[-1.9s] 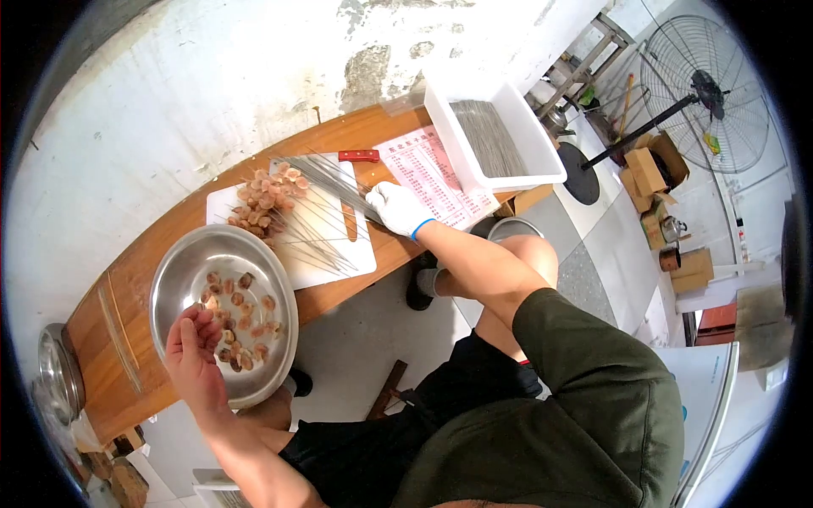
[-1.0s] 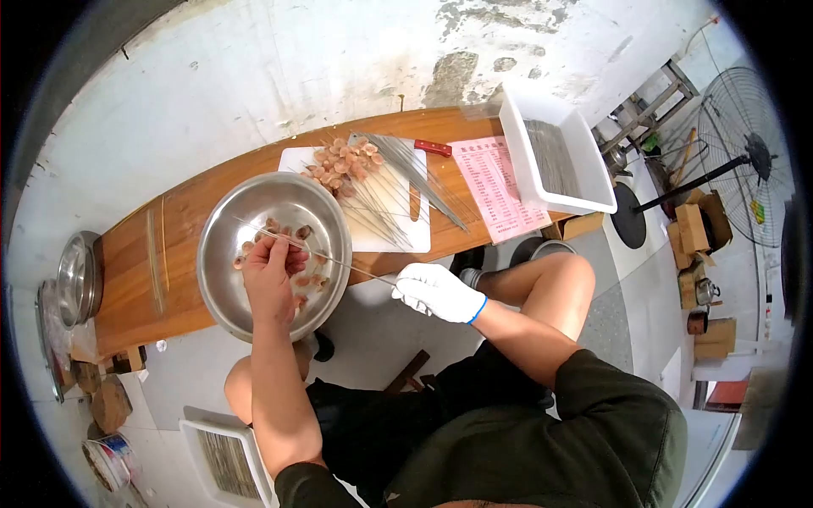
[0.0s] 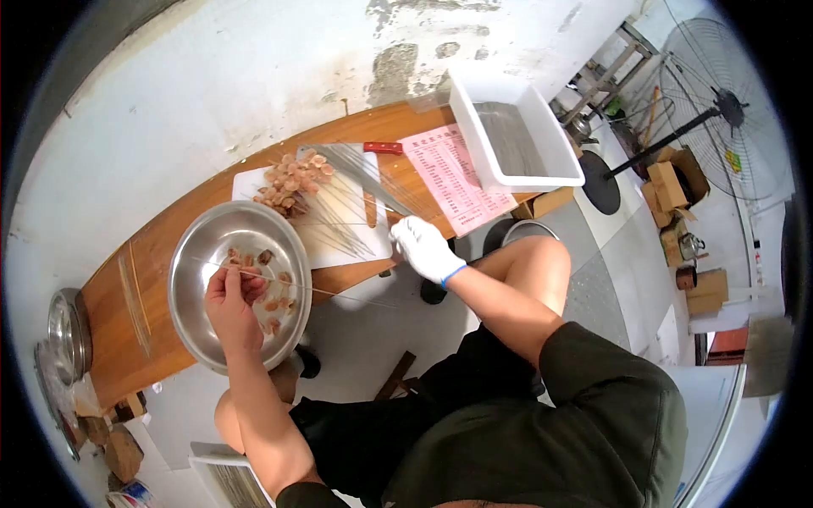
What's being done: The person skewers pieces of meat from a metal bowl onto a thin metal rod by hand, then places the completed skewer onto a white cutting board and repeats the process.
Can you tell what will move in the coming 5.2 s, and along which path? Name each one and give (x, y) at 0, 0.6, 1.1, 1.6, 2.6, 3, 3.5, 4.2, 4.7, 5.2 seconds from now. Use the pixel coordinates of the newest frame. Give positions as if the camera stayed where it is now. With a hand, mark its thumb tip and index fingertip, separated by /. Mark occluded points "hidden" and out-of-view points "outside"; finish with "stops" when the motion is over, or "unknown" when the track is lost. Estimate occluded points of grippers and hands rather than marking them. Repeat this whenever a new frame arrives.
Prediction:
thin metal skewer: (290, 283) (269, 288) (281, 301) (329, 265) (350, 225) (346, 238) (311, 328) (316, 331) stops
small slice of meat: hidden hidden hidden hidden (267, 316) (257, 328) (236, 315) (230, 313) (231, 307) (234, 306)
left hand: (231, 267)/(240, 268) (203, 274)/(211, 274) (223, 280)/(230, 277) (170, 301)/(179, 291) (274, 318)/(266, 318) (253, 317)/(251, 320) (224, 325)/(232, 315) (222, 323)/(229, 313) (220, 318)/(227, 307) (224, 316)/(229, 307)
right hand: (397, 232)/(397, 240) (368, 258)/(361, 242) (353, 329)/(335, 322) (389, 297)/(370, 290) (408, 279)/(387, 269) (406, 284)/(385, 273) (385, 345)/(363, 334) (395, 341)/(375, 331) (399, 340)/(380, 330) (402, 342)/(381, 331)

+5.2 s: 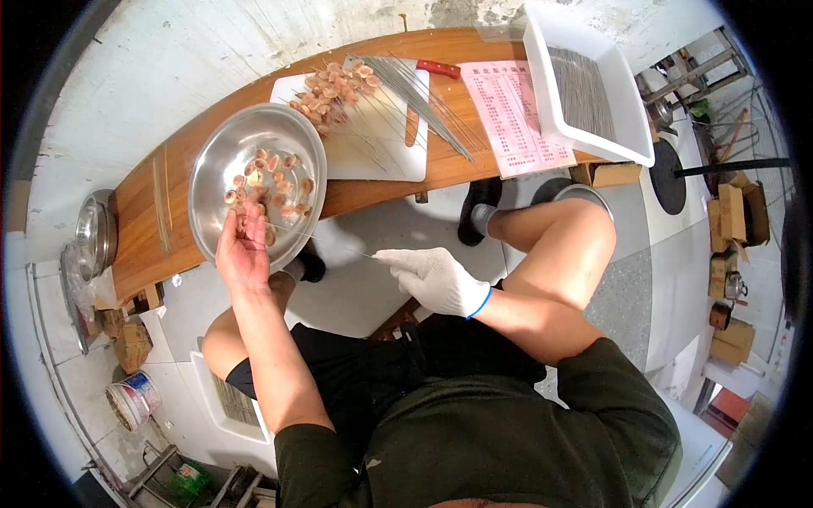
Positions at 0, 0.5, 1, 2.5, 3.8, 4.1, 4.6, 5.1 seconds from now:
thin metal skewer: (318, 239) (317, 245) (309, 235) (328, 270) (369, 217) (370, 213) (363, 222) (342, 258)
small slice of meat: (241, 207) (248, 210) (241, 207) (262, 232) (352, 199) (352, 196) (342, 204) (316, 245)
small slice of meat: hidden hidden hidden hidden hidden hidden (270, 197) (256, 211)
left hand: (229, 216)/(236, 208) (237, 214)/(246, 208) (229, 215)/(244, 198) (257, 233)/(268, 228) (276, 201)/(279, 220) (300, 195)/(288, 209) (273, 189)/(274, 190) (244, 214)/(255, 201)
right hand: (401, 276)/(383, 259) (396, 283)/(380, 269) (393, 275)/(377, 262) (405, 317)/(391, 305) (422, 272)/(406, 264) (420, 268)/(406, 260) (416, 274)/(402, 266) (405, 294)/(393, 281)

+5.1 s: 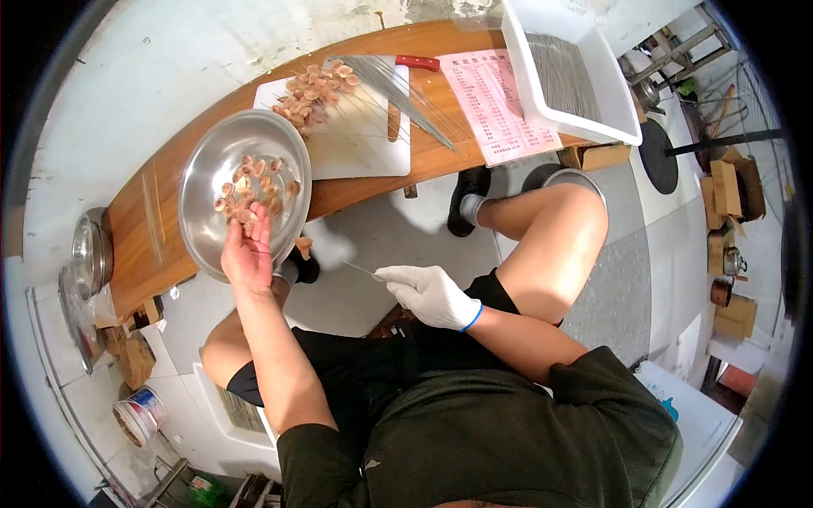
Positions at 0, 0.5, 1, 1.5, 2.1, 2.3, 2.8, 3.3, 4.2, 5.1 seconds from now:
thin metal skewer: (330, 255) (327, 260) (324, 256) (323, 256) (319, 255) stops
left hand: (232, 219)/(243, 206) (227, 227)/(234, 207) (226, 226)/(238, 223) (226, 224)/(237, 214) stops

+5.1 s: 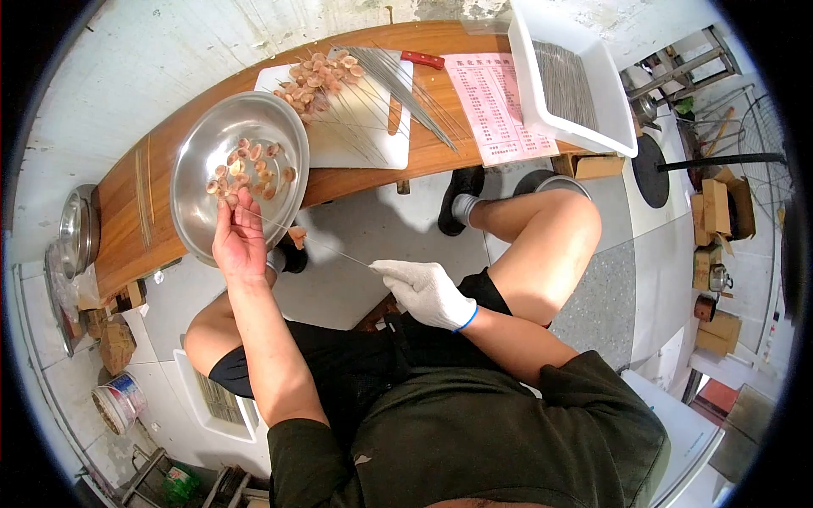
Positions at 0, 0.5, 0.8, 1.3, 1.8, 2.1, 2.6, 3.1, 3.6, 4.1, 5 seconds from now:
thin metal skewer: (307, 240) (308, 241) (308, 241) (308, 242) (310, 242) (311, 243) (320, 238) (332, 236) (334, 230) (333, 234) (349, 205)
small slice of meat: (297, 236) (297, 236) (297, 236) (298, 237) (298, 237) (298, 237) (298, 228) (301, 222) (306, 216) (308, 224) (337, 198)
small slice of meat: (231, 199) (231, 202) (234, 203) (241, 205) (245, 206) (251, 207) (269, 208) (290, 205) (294, 200) (293, 206) (323, 183)
left hand: (220, 204)/(230, 195) (219, 207)/(230, 194) (222, 206)/(231, 197) (229, 208)/(241, 204) (234, 208)/(246, 205) (240, 209)/(253, 206) (259, 210)/(273, 207) (279, 209)/(294, 203) (306, 210)/(306, 197) (281, 206)/(292, 200) (233, 202)/(241, 199)

